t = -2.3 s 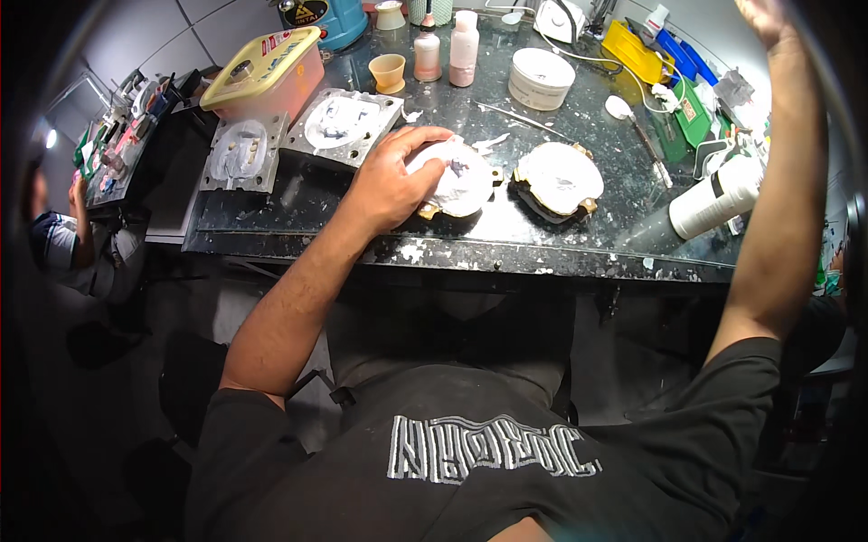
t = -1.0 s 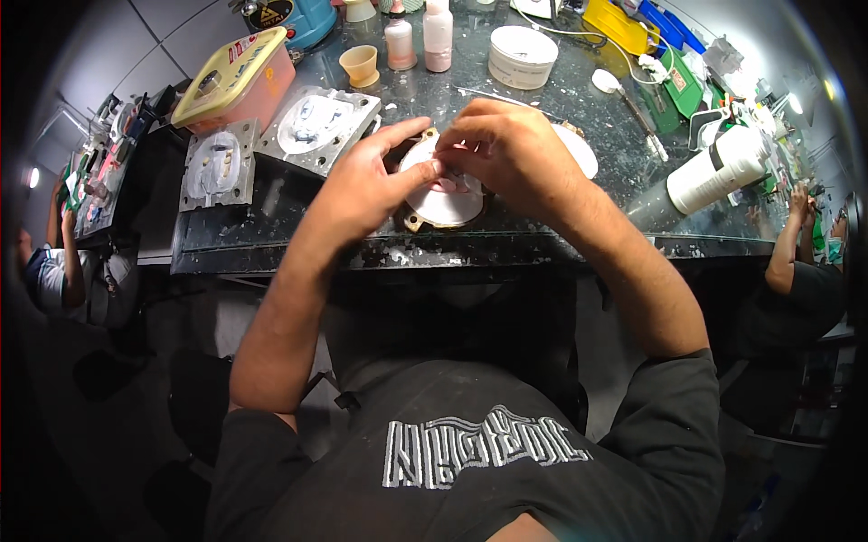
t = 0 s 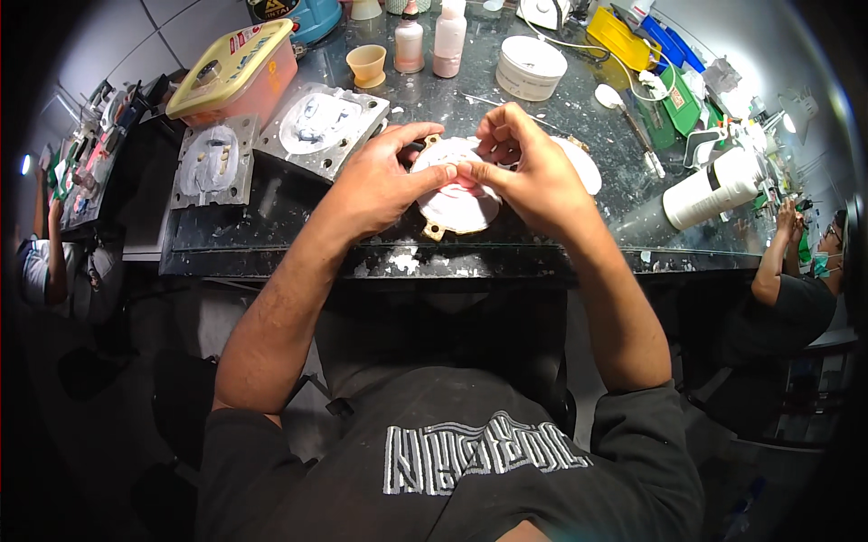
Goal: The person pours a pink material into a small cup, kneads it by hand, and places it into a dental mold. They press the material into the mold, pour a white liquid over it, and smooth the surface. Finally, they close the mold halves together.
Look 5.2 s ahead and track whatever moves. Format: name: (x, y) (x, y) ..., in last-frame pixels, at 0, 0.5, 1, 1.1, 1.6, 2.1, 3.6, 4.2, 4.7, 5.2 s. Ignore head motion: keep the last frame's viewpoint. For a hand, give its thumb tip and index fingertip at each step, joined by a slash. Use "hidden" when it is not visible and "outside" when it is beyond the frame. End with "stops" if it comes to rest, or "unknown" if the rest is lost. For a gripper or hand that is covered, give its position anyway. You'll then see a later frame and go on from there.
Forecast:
brass flask half with plaster cast: (457, 192) (458, 190) (457, 183) (458, 184) (459, 176) (446, 186) (462, 186) (424, 179) (411, 178) (413, 185)
pink acrylic dough: (461, 178) (460, 171) (463, 169) (464, 173) (466, 173) (443, 173) (460, 174) (424, 172) (410, 168) (413, 175)
large white plastic bottle: (712, 190) (712, 190) (712, 190) (712, 190) (712, 190) (707, 176) (531, 109) (526, 109) (495, 112) (478, 111)
left hand: (452, 170)/(440, 136) (443, 176)/(437, 137) (462, 219)/(428, 135) (471, 242)/(422, 134) (477, 237)/(413, 129) (424, 235)/(415, 131) (484, 235)/(416, 150) (467, 224)/(372, 136) (464, 216)/(354, 138) (467, 217)/(354, 139)
right hand: (457, 167)/(482, 138) (451, 159)/(474, 134) (455, 169)/(472, 121) (457, 167)/(474, 115) (474, 161)/(502, 89) (686, 164)/(725, 157) (546, 129)/(517, 66) (544, 139)/(525, 50) (524, 140)/(493, 49) (512, 134)/(478, 43)

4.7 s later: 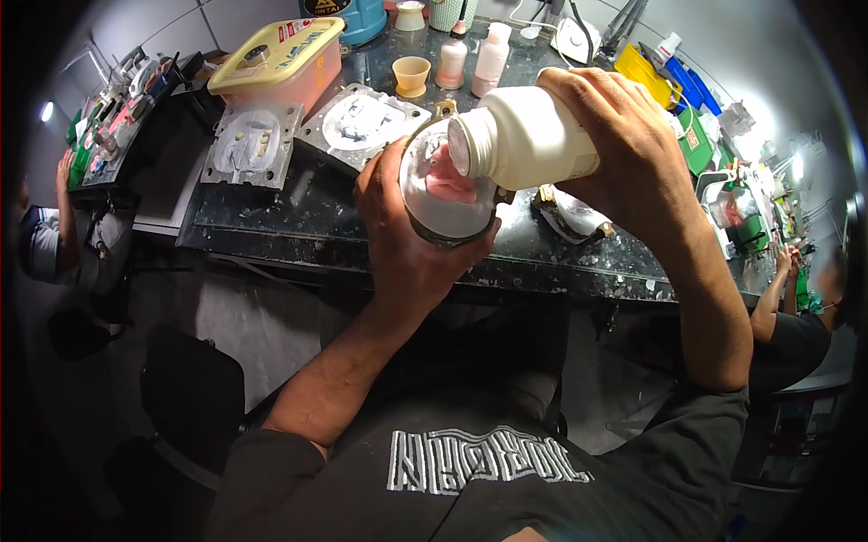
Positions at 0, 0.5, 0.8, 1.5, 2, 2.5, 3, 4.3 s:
brass flask half with plaster cast: (449, 187) (450, 193) (460, 184) (478, 207) (487, 213) (481, 219) stops
pink acrylic dough: (449, 178) (452, 184) (453, 176) (475, 207) (486, 211) stops
large white plastic bottle: (536, 137) (523, 134) (606, 92) (688, 186) stops
left hand: (491, 229)/(401, 142) (495, 231)/(403, 142) (495, 235)/(417, 144) (500, 259)/(441, 157) (509, 271)/(450, 163) (502, 273)/(454, 167) (496, 275)/(457, 167) (492, 278)/(458, 168)
right hand: (556, 165)/(543, 80) (546, 159)/(531, 74) (577, 146)/(602, 80) (633, 236)/(672, 188) (511, 250)/(492, 214) (500, 256)/(477, 227) (520, 255)/(488, 230) (522, 258)/(485, 234)

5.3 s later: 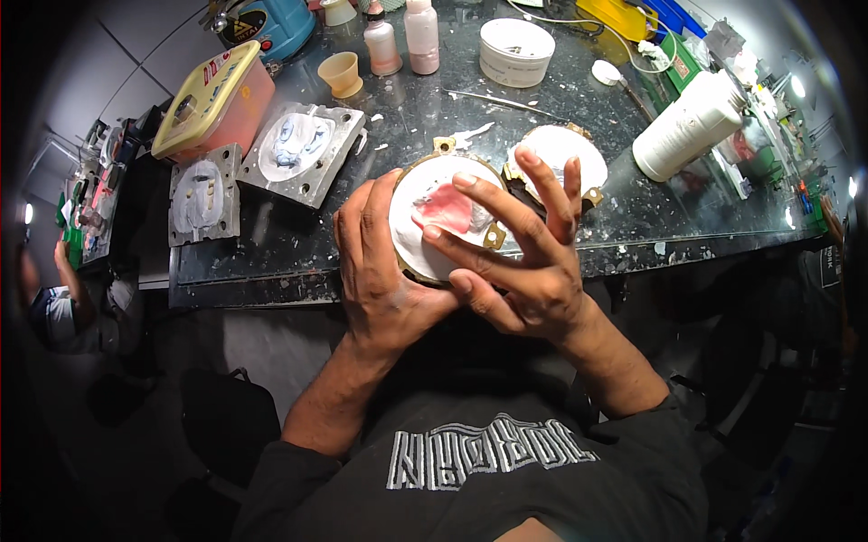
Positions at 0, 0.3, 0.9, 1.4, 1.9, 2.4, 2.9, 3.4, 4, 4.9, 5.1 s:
brass flask half with plaster cast: (443, 218) (442, 223) (449, 224) (449, 226) (452, 227) (454, 227) (454, 225) (456, 225) stops
pink acrylic dough: (443, 210) (442, 212) (451, 217) (450, 215) (453, 220) (455, 220) (455, 220) (457, 220) (459, 220) stops
left hand: (480, 272)/(394, 173) (481, 274)/(396, 174) (480, 274)/(400, 174) (467, 274)/(412, 180) stops
right hand: (458, 275)/(443, 239) (456, 274)/(439, 236) (467, 267)/(441, 233) (473, 246)/(458, 215) (492, 240)/(456, 206) (496, 233)/(459, 202) (494, 231)/(463, 204) (495, 226)/(470, 206) (496, 229)/(465, 208) (507, 232)/(487, 212) (511, 232)/(488, 212)

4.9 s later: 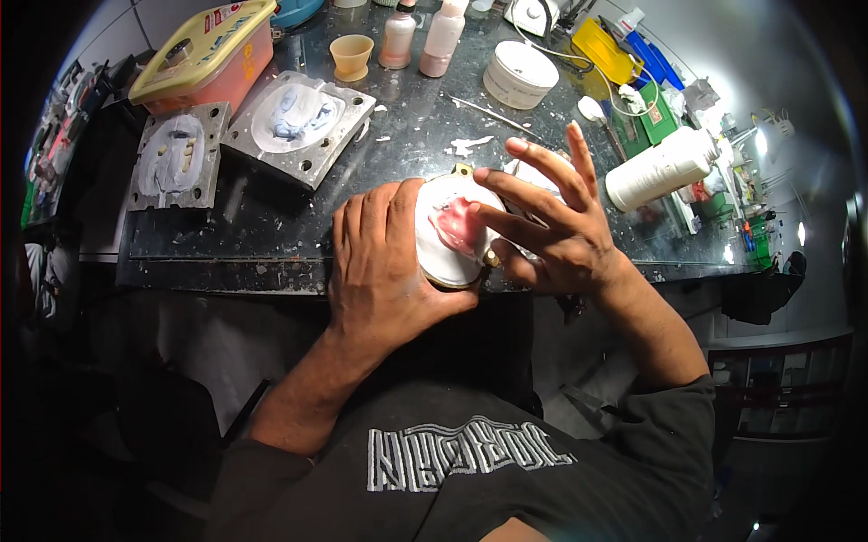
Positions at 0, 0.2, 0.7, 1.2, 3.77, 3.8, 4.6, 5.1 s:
brass flask half with plaster cast: (456, 230) (457, 230) (456, 229) (455, 229) (425, 103) (417, 107) (429, 83) (374, 35)
brass flask half with plaster cavity: (541, 186) (541, 186) (541, 186) (541, 186) (534, 127) (534, 131) (589, 173) (593, 127)
pink acrylic dough: (458, 225) (461, 223) (458, 223) (458, 223) (429, 104) (424, 109) (425, 77) (378, 28)
left hand: (455, 286)/(422, 180) (455, 283)/(421, 181) (456, 284)/(422, 181) (457, 282)/(421, 183) (326, 2)/(462, 56) (322, 5)/(459, 61) (389, 16)/(486, 50) outside/(423, 20)
right hand: (500, 240)/(487, 218) (503, 241)/(489, 219) (503, 233)/(489, 216) (501, 231)/(486, 215) (564, 147)/(562, 96) (579, 134)/(567, 98) (651, 161)/(600, 105) (674, 132)/(607, 67)

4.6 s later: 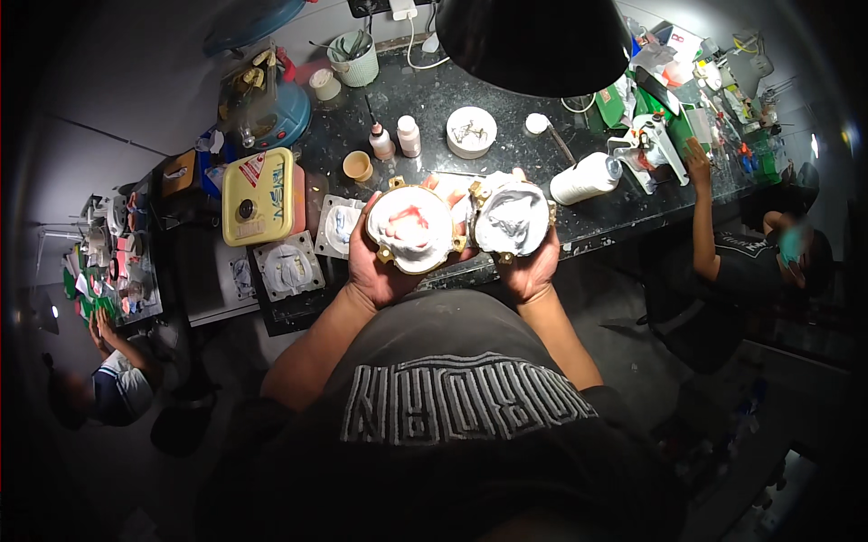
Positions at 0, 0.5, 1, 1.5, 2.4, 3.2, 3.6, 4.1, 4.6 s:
brass flask half with plaster cast: (410, 228) (373, 198) (397, 205) (408, 204) (421, 207) (435, 199) (442, 206) (476, 218) (533, 253)
brass flask half with plaster cavity: (511, 220) (506, 196) (468, 195) (433, 195) (440, 205) (429, 164) (428, 169) (462, 177) (510, 169)
pink acrylic dough: (407, 225) (372, 192) (406, 201) hidden hidden hidden hidden hidden hidden
left hand: (376, 194)/(431, 184) (341, 181)/(391, 163) (342, 179)/(397, 168) (380, 178)/(404, 165) (414, 182)/(427, 159) (441, 207)/(424, 161) (454, 228)/(395, 147) (471, 241)/(426, 144) (498, 273)/(453, 74)
right hand: (549, 205)/(512, 175) (562, 186)/(510, 153) (493, 181)/(472, 155) (430, 193)/(440, 151) (449, 188)/(442, 154) (503, 144)/(459, 141) (541, 143)/(448, 123) (599, 167)/(489, 116) (766, 223)/(574, 49)

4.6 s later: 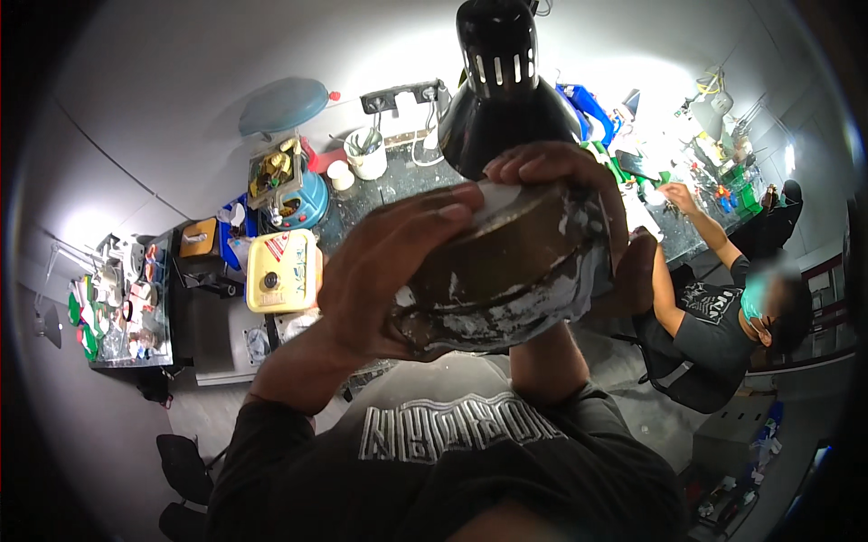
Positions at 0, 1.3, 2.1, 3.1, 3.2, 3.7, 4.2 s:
brass flask half with plaster cast: (505, 294) (413, 286) (401, 260) (430, 346) (435, 337) (425, 290) (431, 284)
brass flask half with plaster cavity: (488, 247) (405, 259) (409, 227) (434, 324) (430, 312) (422, 274) (430, 254)
left hand: (488, 317)/(456, 197) (447, 291)/(388, 239) (399, 247)/(376, 228) (440, 332)/(424, 332) (445, 323)/(423, 319) (450, 294)/(416, 271) (420, 261)/(415, 262)
right hand: (667, 247)/(522, 171) (470, 236)/(423, 226) (460, 220)/(423, 212) (450, 300)/(445, 321) (454, 293)/(446, 310) (452, 263)/(445, 265) (481, 246)/(448, 251)

